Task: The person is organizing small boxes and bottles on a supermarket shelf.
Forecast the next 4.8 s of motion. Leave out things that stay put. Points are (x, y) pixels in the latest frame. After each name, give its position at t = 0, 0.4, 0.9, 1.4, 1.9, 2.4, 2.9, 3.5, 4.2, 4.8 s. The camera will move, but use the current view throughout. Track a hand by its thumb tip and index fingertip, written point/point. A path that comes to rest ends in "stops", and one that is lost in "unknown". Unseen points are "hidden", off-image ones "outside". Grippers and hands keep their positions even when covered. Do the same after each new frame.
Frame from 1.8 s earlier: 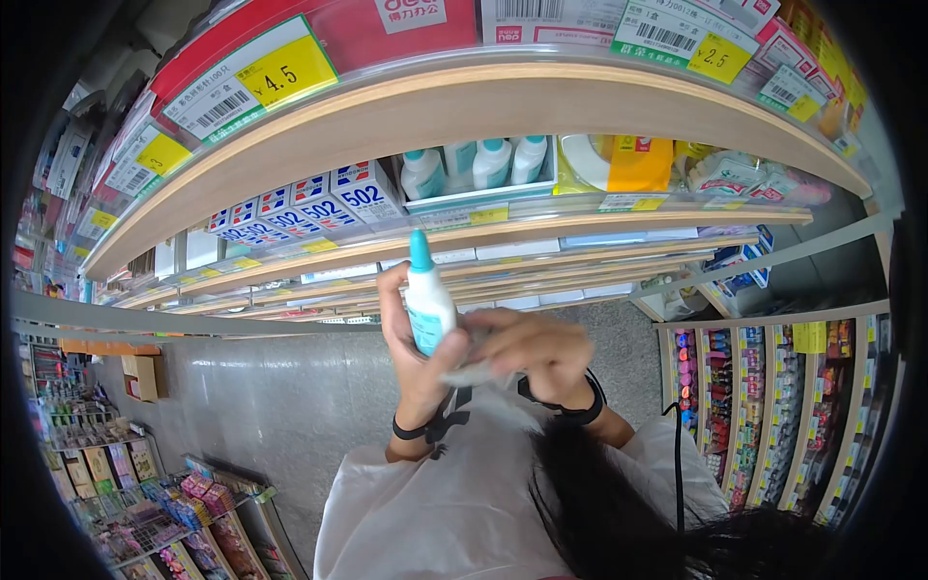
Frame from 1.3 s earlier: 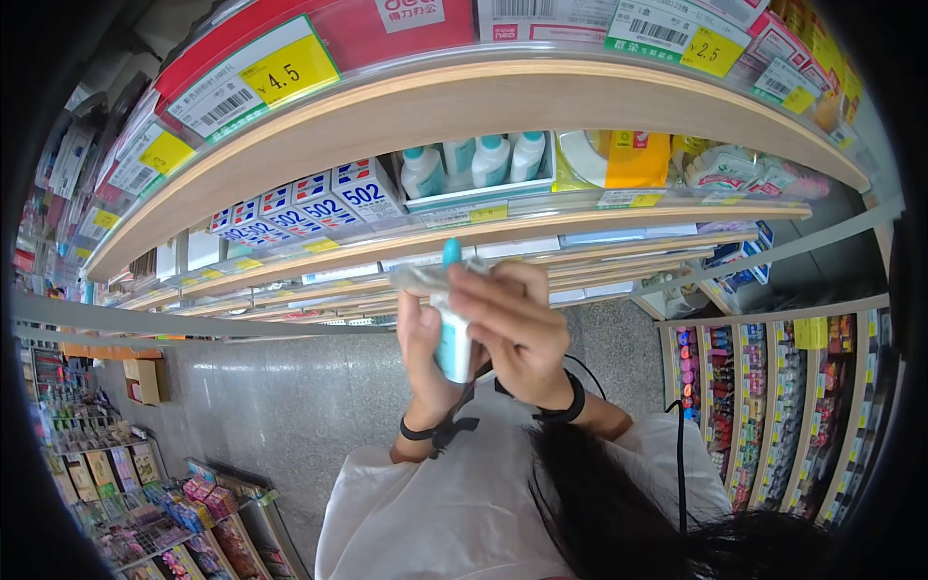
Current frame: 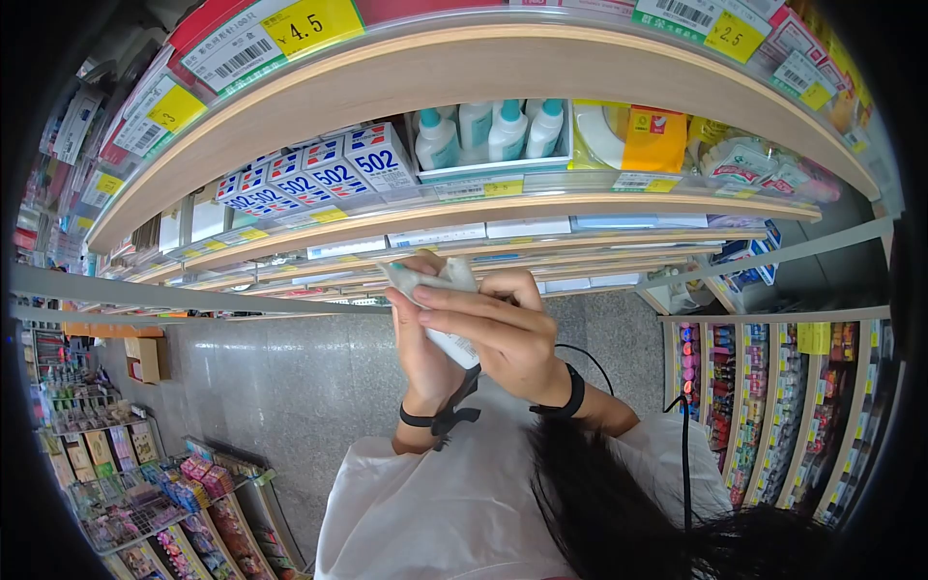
white glue bottle with teal cap: (439, 328) (415, 324) (415, 334) (402, 334) (383, 322) (415, 304) (414, 301) (402, 294) (391, 289) (383, 288)
crumpled grayish-white wipe: (438, 277) (464, 326) (432, 287) (428, 298) (568, 284) (556, 290) (424, 250) (404, 246) (416, 260) (399, 250)
left hand: (378, 289)/(423, 264) (336, 308)/(389, 297) (349, 317)/(393, 310) (349, 310)/(375, 311) (322, 317)/(346, 302) (358, 307)/(388, 273) (351, 282)/(388, 271) (336, 277)/(372, 267) (332, 271)/(364, 263) (320, 271)/(353, 263)
right hand: (449, 323)/(426, 305) (471, 356)/(456, 357) (439, 350)/(424, 309) (452, 337)/(425, 320) (598, 277)/(581, 264) (585, 287)/(569, 274) (445, 296)/(413, 284) (442, 288)/(415, 269) (449, 287)/(426, 268) (438, 282)/(416, 263)

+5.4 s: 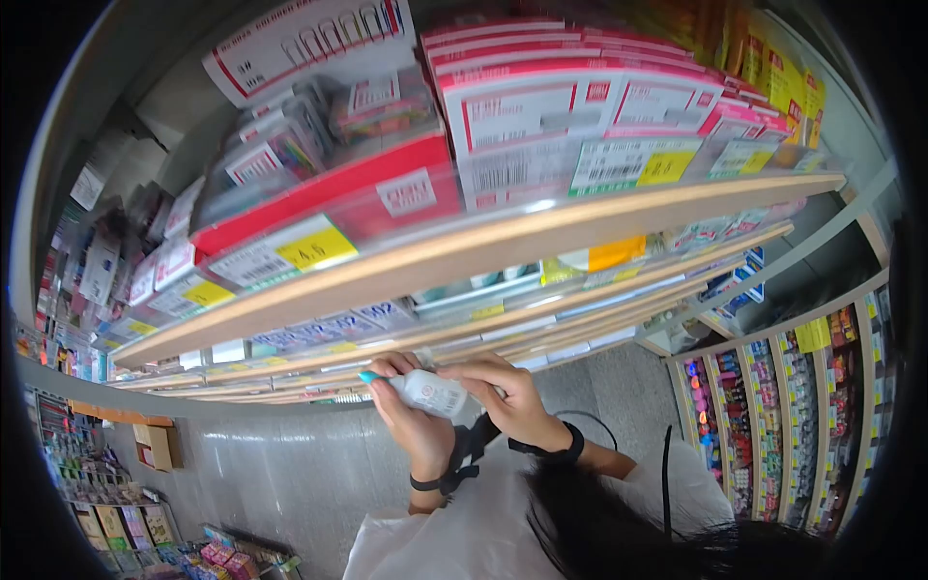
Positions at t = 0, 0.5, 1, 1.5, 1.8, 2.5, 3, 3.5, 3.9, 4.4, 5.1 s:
white glue bottle with teal cap: (423, 390) (418, 390) (409, 412) (370, 426) (377, 428) (407, 416) (408, 415) (410, 425) (432, 422) (431, 454) (409, 431)
crumpled grayish-white wipe: (431, 361) (426, 360) (437, 386) (520, 381) (521, 380) (422, 408) (417, 400) (428, 396) (465, 400) (468, 433) (413, 412)
left hand: (368, 380)/(392, 372) (367, 371)/(389, 368) (359, 399)/(381, 394) (320, 420)/(342, 413) (327, 421)/(349, 414) (366, 401)/(393, 395) (362, 395)/(389, 394) (357, 421)/(385, 409) (409, 447)/(405, 420) (445, 492)/(423, 455) (359, 433)/(389, 417)
right hand: (464, 378)/(444, 366) (459, 380)/(440, 367) (455, 403)/(436, 391) (528, 368)/(514, 359) (532, 367)/(520, 357) (442, 435)/(415, 429) (439, 422)/(417, 426) (458, 415)/(440, 395) (476, 397)/(461, 371) (478, 422)/(463, 404) (445, 432)/(425, 411)

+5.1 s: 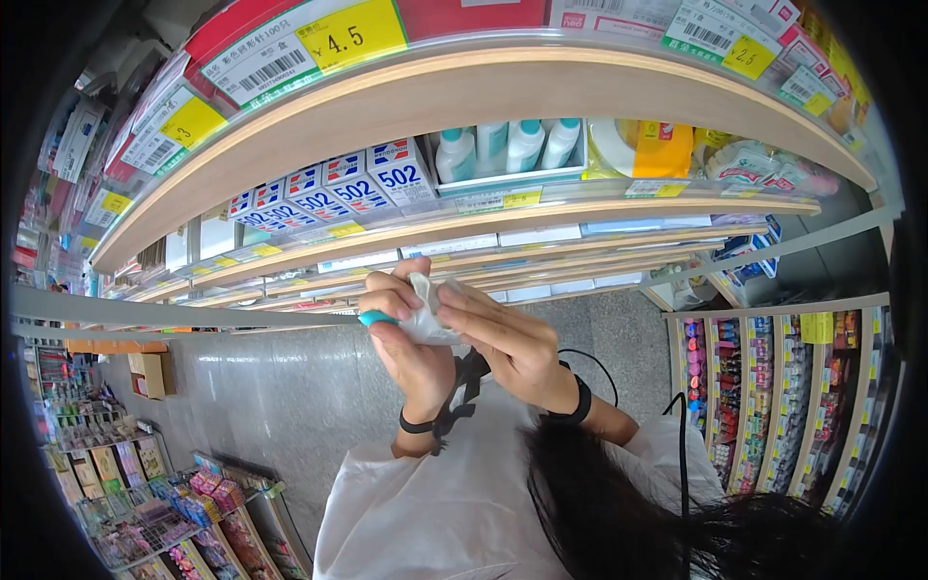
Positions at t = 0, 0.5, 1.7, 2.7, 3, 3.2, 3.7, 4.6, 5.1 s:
white glue bottle with teal cap: (422, 328) (442, 326) (440, 313) (443, 323) (470, 326) (494, 313) (518, 283) (499, 186) (478, 165)
crumpled grayish-white wipe: (428, 306) (469, 325) (463, 282) (482, 325) (488, 333) (524, 317) (579, 276) (547, 239) (519, 183)
left hand: (361, 325)/(398, 309) (432, 320)/(426, 309) (415, 279)/(391, 274) (439, 328)/(407, 274) (433, 332)/(454, 268) (471, 317)/(459, 258) (527, 305)/(515, 254) (499, 210)/(486, 177) (480, 184)/(470, 155)
right hand: (462, 335)/(444, 303) (459, 339)/(450, 303) (461, 325)/(458, 280) (485, 330)/(474, 299) (481, 329)/(467, 298) (494, 317)/(492, 276) (541, 279)/(558, 239) (540, 223)/(527, 187) (508, 175)/(508, 143)

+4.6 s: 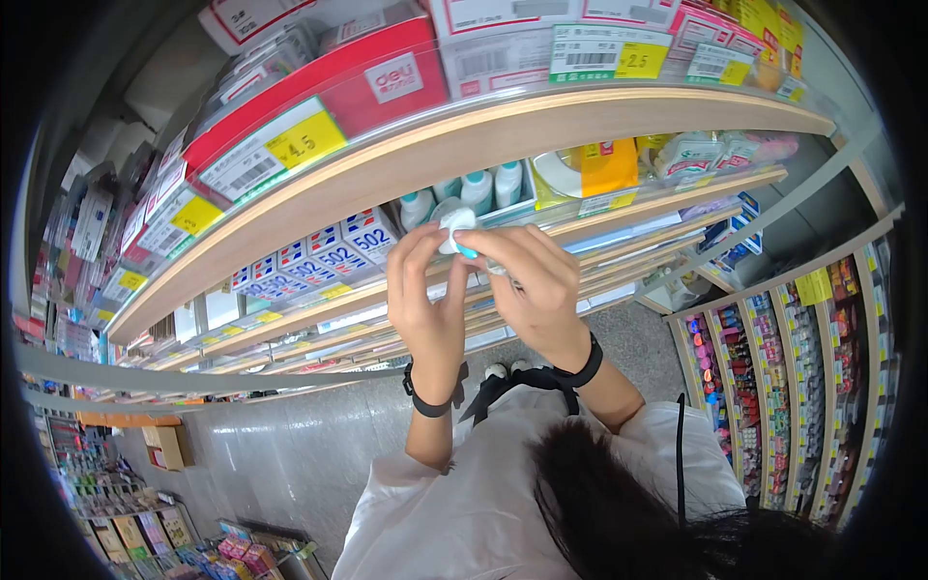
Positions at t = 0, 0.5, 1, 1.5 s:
white glue bottle with teal cap: (457, 232) (438, 217) (448, 215) (449, 204)
crumpled grayish-white wipe: (499, 271) (468, 228) (489, 240) (494, 312)
left hand: (459, 253)/(439, 228) (439, 234)/(426, 210) (441, 241)/(436, 209) (469, 320)/(468, 292)
right hand: (493, 259)/(471, 231) (458, 223)/(452, 195) (482, 247)/(487, 201) (495, 338)/(496, 303)

